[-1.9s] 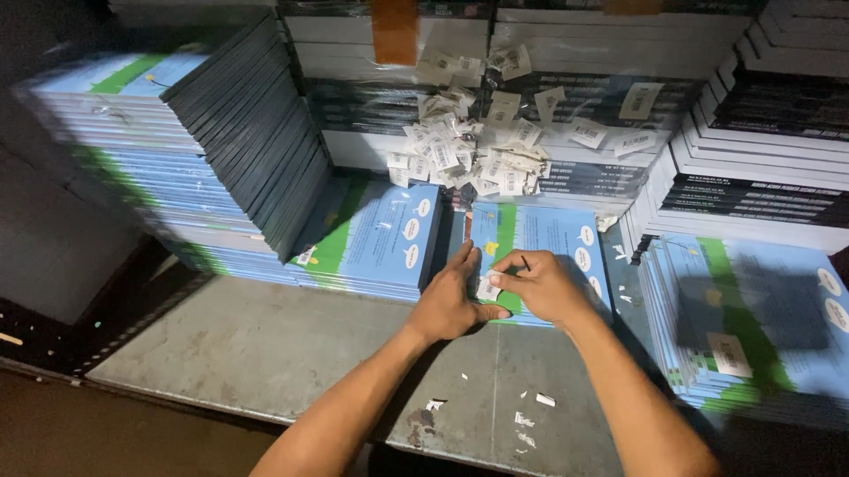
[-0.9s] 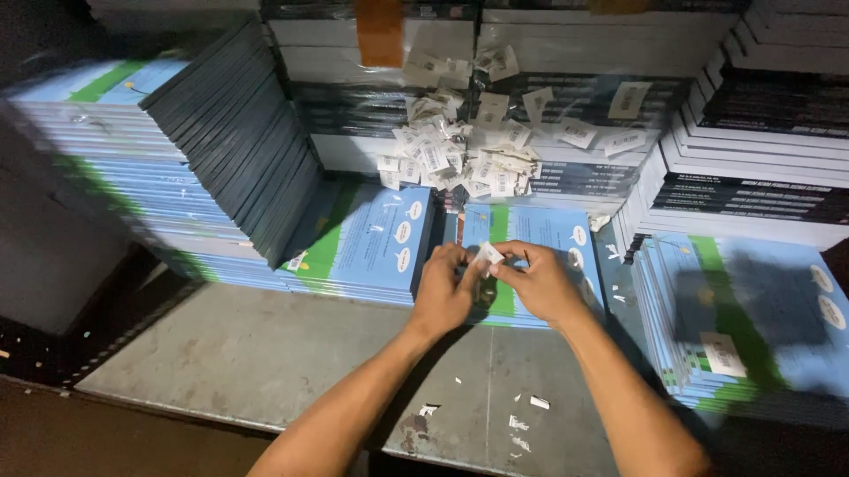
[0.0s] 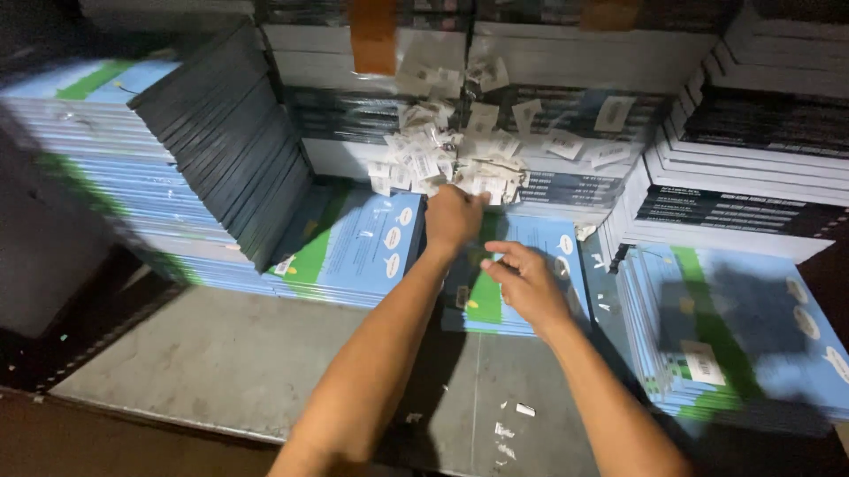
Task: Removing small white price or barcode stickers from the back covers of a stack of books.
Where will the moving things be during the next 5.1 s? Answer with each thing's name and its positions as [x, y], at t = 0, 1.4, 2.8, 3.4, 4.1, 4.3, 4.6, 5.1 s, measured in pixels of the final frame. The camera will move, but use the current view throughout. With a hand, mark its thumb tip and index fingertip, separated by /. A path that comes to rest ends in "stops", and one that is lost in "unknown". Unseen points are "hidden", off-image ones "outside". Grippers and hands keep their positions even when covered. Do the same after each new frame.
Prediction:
blue and green book: [517, 262] [384, 260] [349, 240] stops
small dark blade: hidden [506, 272] [491, 279] [494, 282] [491, 282] [491, 283] hidden hidden
left hand: [480, 198]/[471, 211] [433, 343]/[407, 259] [481, 327]/[452, 275] stops
right hand: [485, 264]/[486, 250] [466, 285]/[457, 257] [484, 284]/[475, 286] [490, 285]/[479, 288] [484, 287]/[475, 289] [484, 288]/[478, 291] [482, 288]/[486, 294] [483, 289]/[480, 288]

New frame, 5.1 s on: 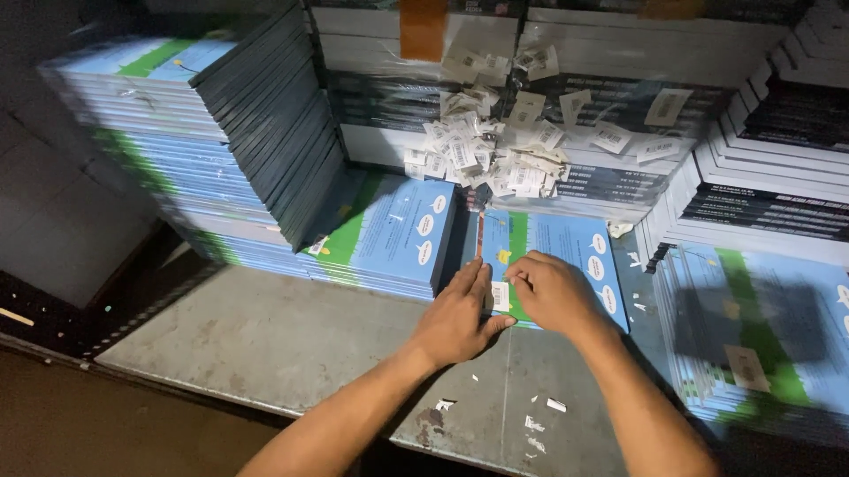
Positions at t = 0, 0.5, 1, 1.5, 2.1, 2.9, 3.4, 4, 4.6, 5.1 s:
white barcode sticker: [499, 295] [499, 295] [499, 295] [499, 295] [499, 295] [500, 294] [500, 295] [500, 295] [501, 295] [545, 258]
small dark blade: hidden hidden [512, 277] [509, 277] [515, 277] [524, 277] [525, 278] [527, 279] [529, 279] [578, 255]
right hand: [516, 282]/[512, 281] [513, 281]/[516, 281] [506, 282]/[513, 285] [504, 280]/[509, 283] [506, 281]/[505, 283] [508, 287]/[510, 287] [508, 289]/[509, 291] [510, 291]/[511, 291] [511, 292]/[511, 292] [557, 256]/[554, 255]

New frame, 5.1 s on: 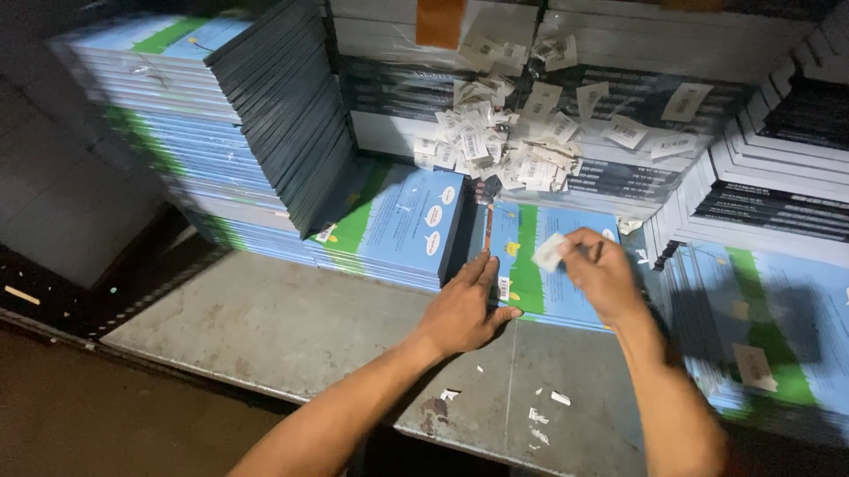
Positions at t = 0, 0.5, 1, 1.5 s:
white barcode sticker: [550, 252] [511, 274] [552, 199] [539, 180]
small dark blade: [584, 249] [546, 263] [572, 241] [570, 244]
left hand: [522, 310]/[492, 261] [511, 283]/[499, 290] [537, 187]/[537, 203] [529, 177]/[520, 185]
right hand: [562, 250]/[559, 249] [517, 276]/[516, 267] [547, 235]/[564, 213] [546, 235]/[564, 209]

